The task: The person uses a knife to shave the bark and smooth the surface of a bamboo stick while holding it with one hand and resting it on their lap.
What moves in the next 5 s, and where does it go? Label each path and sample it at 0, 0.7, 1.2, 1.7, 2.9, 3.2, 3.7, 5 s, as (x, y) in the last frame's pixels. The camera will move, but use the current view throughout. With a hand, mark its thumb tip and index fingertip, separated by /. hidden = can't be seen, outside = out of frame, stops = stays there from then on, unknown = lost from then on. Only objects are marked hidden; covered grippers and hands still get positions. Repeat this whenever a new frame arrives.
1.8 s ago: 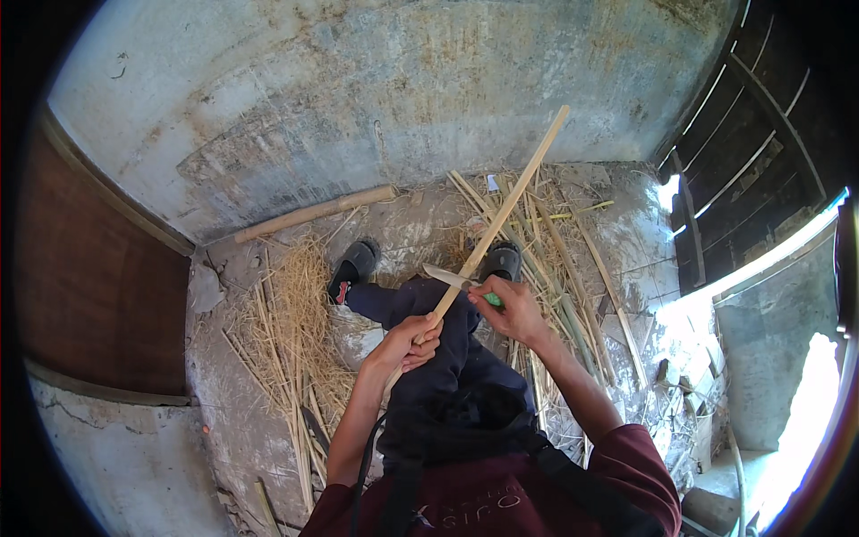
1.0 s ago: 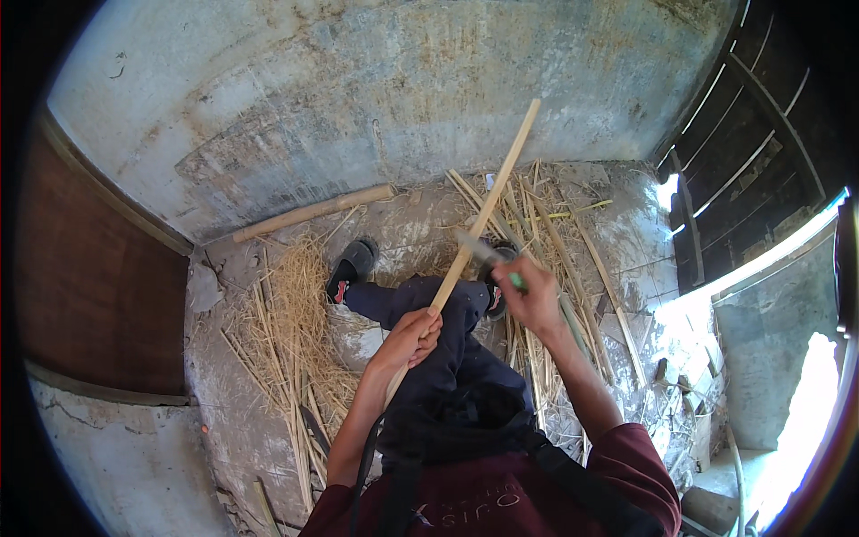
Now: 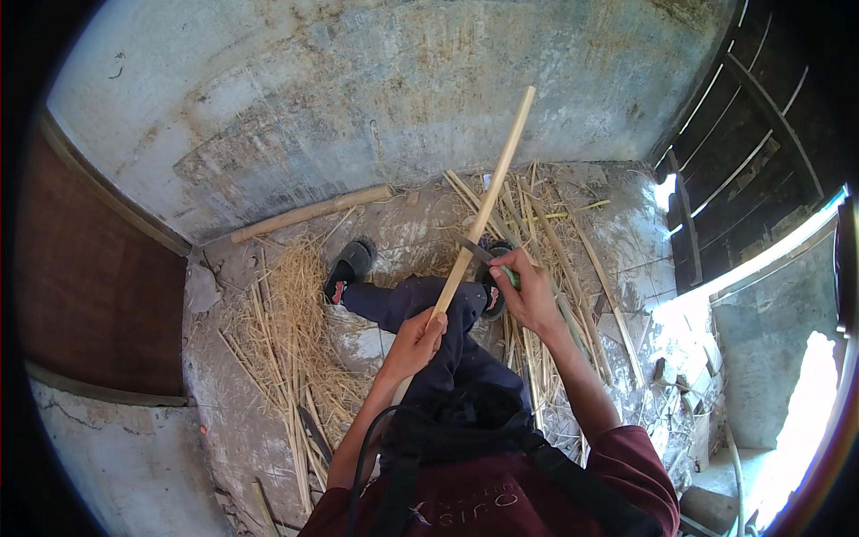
knife with green handle: (490, 260) (495, 235) (489, 246) (482, 251) (473, 268) (471, 270) (471, 266) (474, 281)
right hand: (502, 265)/(505, 258) (514, 243)/(512, 246) (503, 246)/(503, 247) (497, 248)/(500, 251) (483, 286)/(485, 281) (480, 288)/(481, 283) (482, 285)/(484, 280) (484, 296)/(486, 290)

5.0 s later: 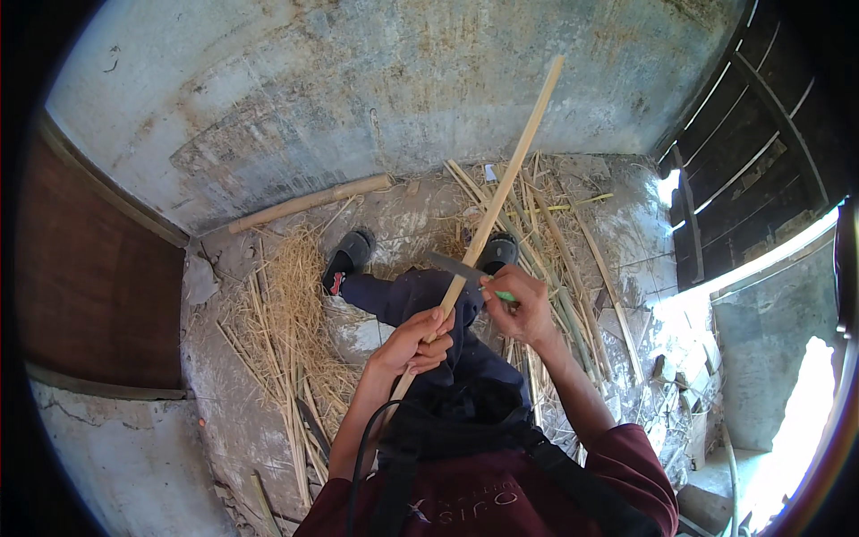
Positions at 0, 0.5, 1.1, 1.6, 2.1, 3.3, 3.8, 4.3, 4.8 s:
long pale bamboo stick: (485, 230) (495, 226) (507, 224) (520, 225) (504, 225) (514, 221) (508, 216) (521, 224) (522, 224)
knife with green handle: (475, 277) (481, 272) (482, 273) (500, 263) (513, 268) (502, 276) (491, 289) (495, 282) (482, 298)
left hand: (435, 303)/(439, 334) (437, 314)/(435, 345) (448, 323)/(441, 347) (458, 319)/(450, 341) (451, 315)/(444, 338) (441, 324)/(436, 352) (443, 339)/(432, 357) (454, 346)/(445, 359) (455, 346)/(445, 361)
right hand: (486, 292)/(488, 286) (497, 290)/(495, 286) (500, 294)/(497, 285) (513, 283)/(515, 280) (527, 276)/(525, 264) (516, 293)/(518, 295) (508, 308)/(506, 305) (523, 296)/(521, 291) (512, 305)/(510, 306)

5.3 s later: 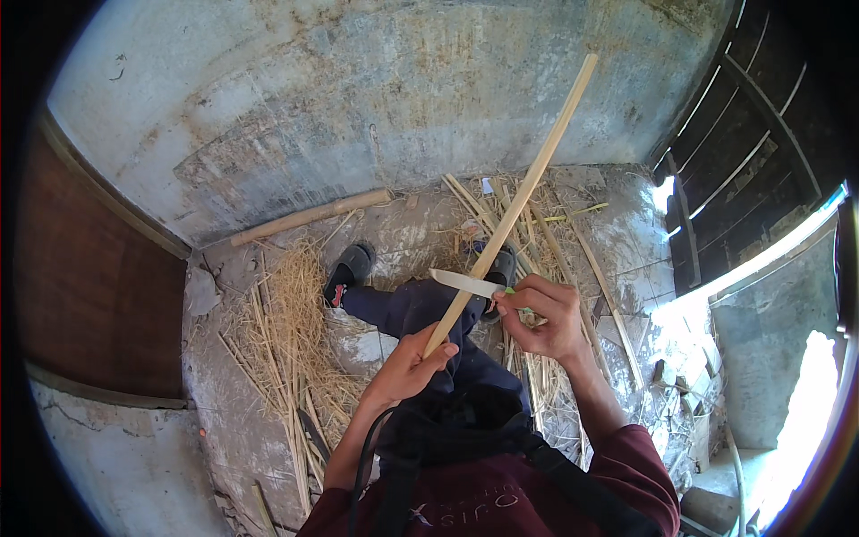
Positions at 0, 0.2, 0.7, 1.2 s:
knife with green handle: (485, 289) (470, 302) (469, 298) (539, 233)
right hand: (504, 307)/(500, 305) (497, 311)/(496, 310) (494, 312)/(495, 309) (535, 269)/(538, 268)

